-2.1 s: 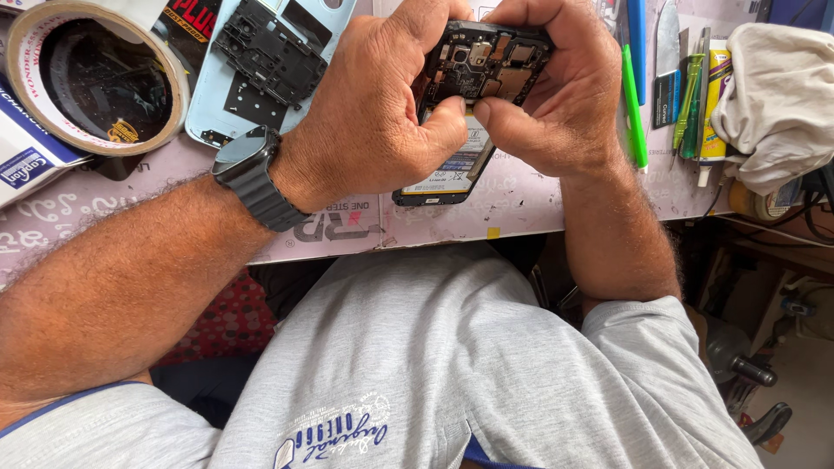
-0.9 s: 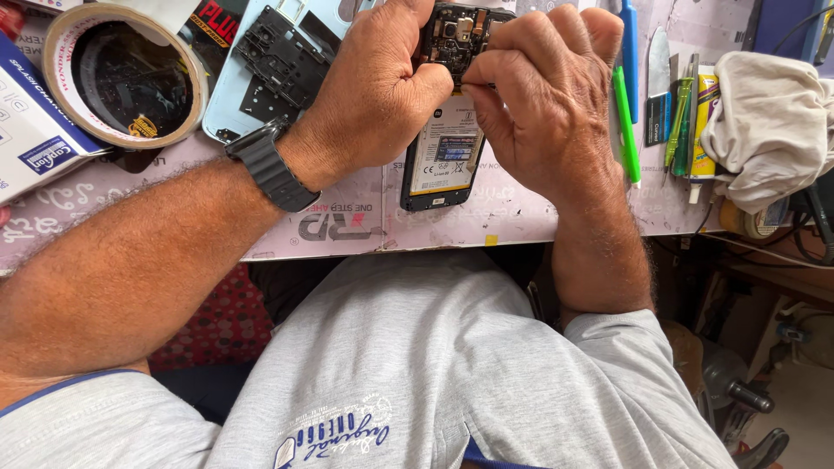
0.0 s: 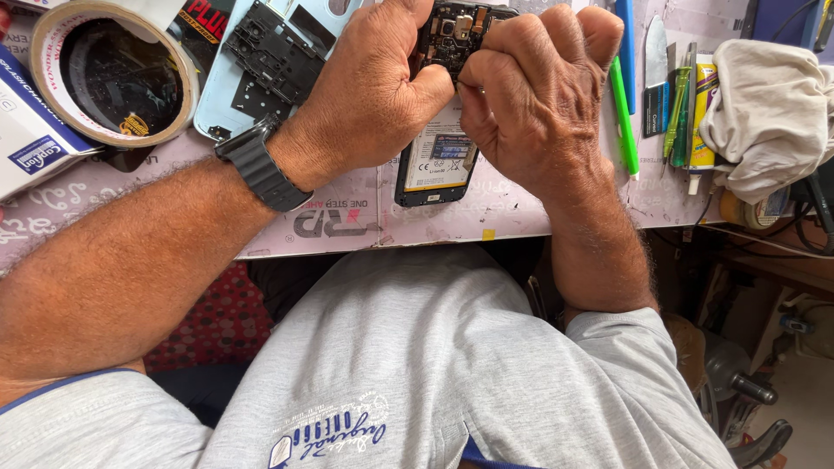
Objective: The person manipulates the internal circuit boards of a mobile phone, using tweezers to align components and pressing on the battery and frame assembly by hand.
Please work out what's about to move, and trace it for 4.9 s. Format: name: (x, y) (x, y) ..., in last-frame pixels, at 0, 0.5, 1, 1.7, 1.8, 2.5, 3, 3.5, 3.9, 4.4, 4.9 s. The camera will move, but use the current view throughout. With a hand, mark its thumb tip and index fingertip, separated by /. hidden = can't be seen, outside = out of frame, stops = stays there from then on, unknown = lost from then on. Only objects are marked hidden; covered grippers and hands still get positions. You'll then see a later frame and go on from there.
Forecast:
left hand: (433, 68)/(442, 36) (428, 69)/(451, 16) (447, 82)/(451, 21) (442, 92)/(455, 1) (445, 92)/(456, 2) (447, 92)/(448, 36) (445, 92)/(445, 36) (444, 96)/(456, 23) (443, 94)/(453, 26) (440, 100)/(449, 46) (437, 104)/(451, 38)
right hand: (465, 84)/(472, 79) (449, 77)/(491, 77) (462, 92)/outside (456, 91)/(497, 13) (456, 93)/(497, 13) (460, 95)/(495, 26) (461, 97)/(489, 33) (460, 95)/(487, 31) (460, 99)/(489, 36) stops

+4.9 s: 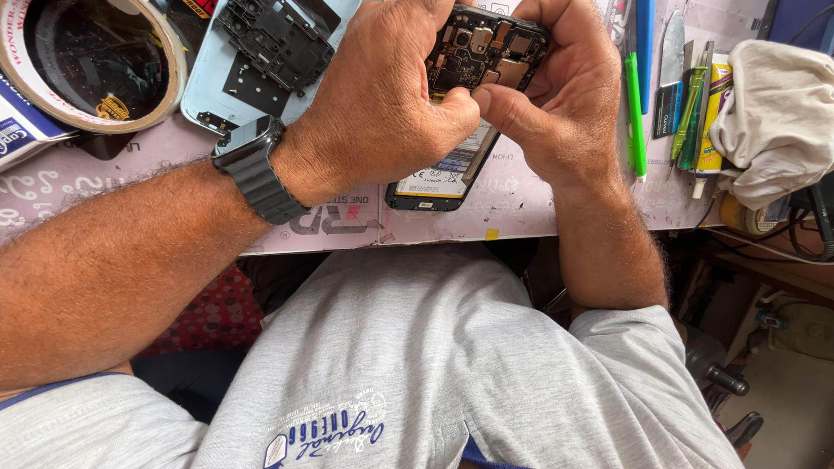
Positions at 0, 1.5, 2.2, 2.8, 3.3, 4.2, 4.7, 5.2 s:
left hand: (451, 95)/(474, 23) (453, 98)/(475, 31) (455, 98)/(475, 31) (451, 98)/(469, 35) (449, 101)/(463, 40) (452, 105)/(460, 49) stops
right hand: (479, 92)/(510, 26) (481, 94)/(510, 24) (481, 94)/(510, 23) (483, 96)/(506, 30) (483, 100)/(500, 38) (482, 103)/(489, 34) stops

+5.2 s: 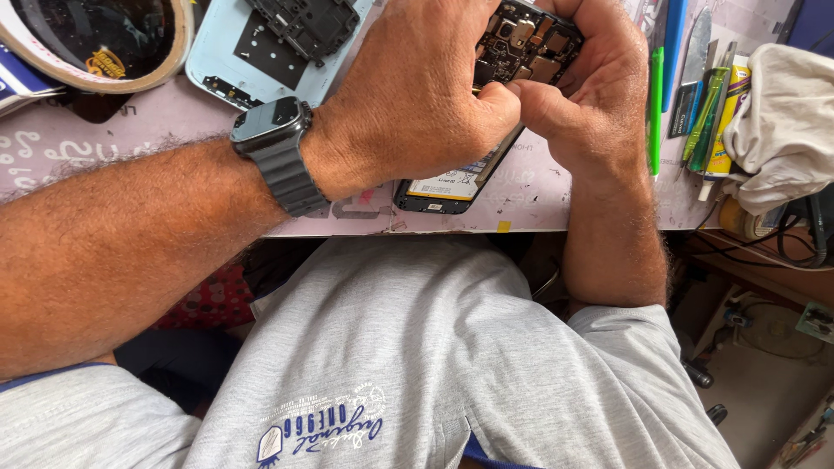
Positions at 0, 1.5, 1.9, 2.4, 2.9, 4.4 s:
left hand: (485, 89)/(505, 33) (504, 87)/(501, 44) (498, 86)/(488, 50) (494, 84)/(488, 46) (508, 84)/(496, 48) (497, 76)/(497, 34)

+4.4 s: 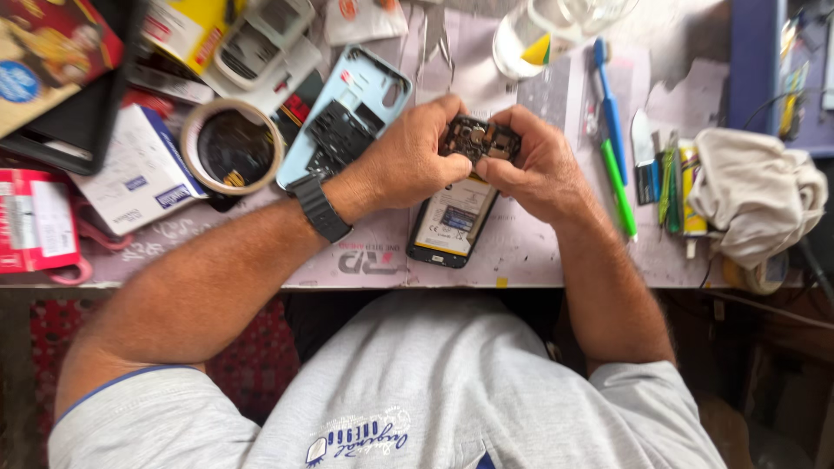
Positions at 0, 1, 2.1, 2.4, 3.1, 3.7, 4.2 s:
left hand: (460, 163)/(457, 142) (449, 170)/(459, 155) (456, 168)/(445, 157) (460, 167)/(446, 154) (455, 167)/(463, 134) (460, 164)/(460, 133) (456, 165)/(456, 132)

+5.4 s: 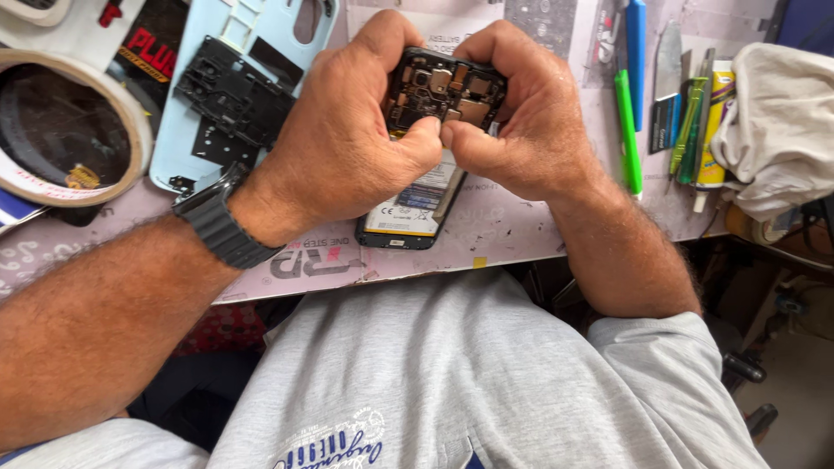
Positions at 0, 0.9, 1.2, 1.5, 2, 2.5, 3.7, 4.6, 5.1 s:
left hand: (431, 121)/(418, 74) (429, 118)/(421, 71) (435, 125)/(422, 74) (430, 123)/(418, 72) (437, 121)/(422, 78) (415, 126)/(422, 76) (433, 114)/(413, 72) (421, 116)/(440, 71) (411, 100)/(420, 68)
right hand: (452, 133)/(462, 85) (456, 132)/(466, 90) (453, 134)/(466, 94) (450, 132)/(469, 93) (454, 134)/(467, 93) (486, 122)/(467, 68) (466, 129)/(460, 69) (464, 102)/(446, 54) (449, 95)/(450, 52)

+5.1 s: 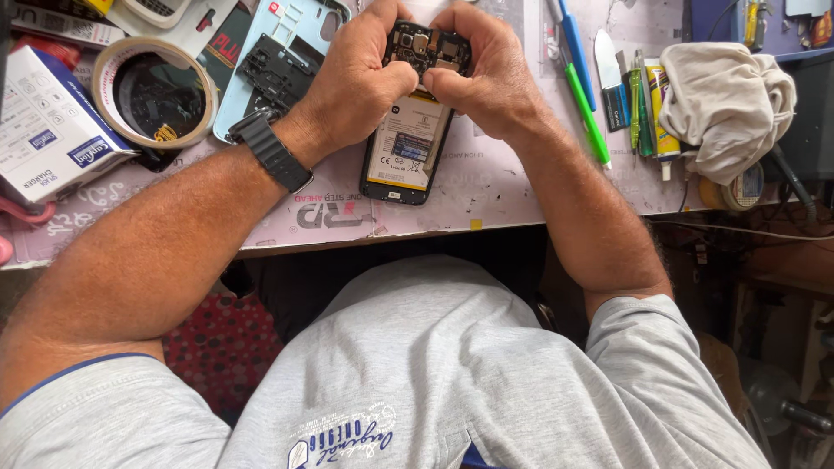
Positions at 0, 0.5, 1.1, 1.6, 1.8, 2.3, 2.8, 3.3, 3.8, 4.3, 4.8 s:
left hand: (403, 74)/(408, 51) (410, 74)/(408, 43) (427, 77)/(419, 40) (419, 86)/(418, 50) (417, 77)/(416, 51) (410, 90)/(414, 63) (415, 88)/(411, 65) (418, 90)/(412, 63) (416, 93)/(412, 53) (417, 96)/(412, 51) (418, 84)/(417, 44)
right hand: (432, 78)/(430, 48) (431, 82)/(428, 51) (436, 87)/(438, 47) (435, 89)/(437, 54) (437, 90)/(441, 52) (446, 88)/(443, 56) (441, 97)/(444, 65) (442, 96)/(445, 67) (441, 97)/(441, 67) (436, 101)/(440, 71) (452, 78)/(443, 47)

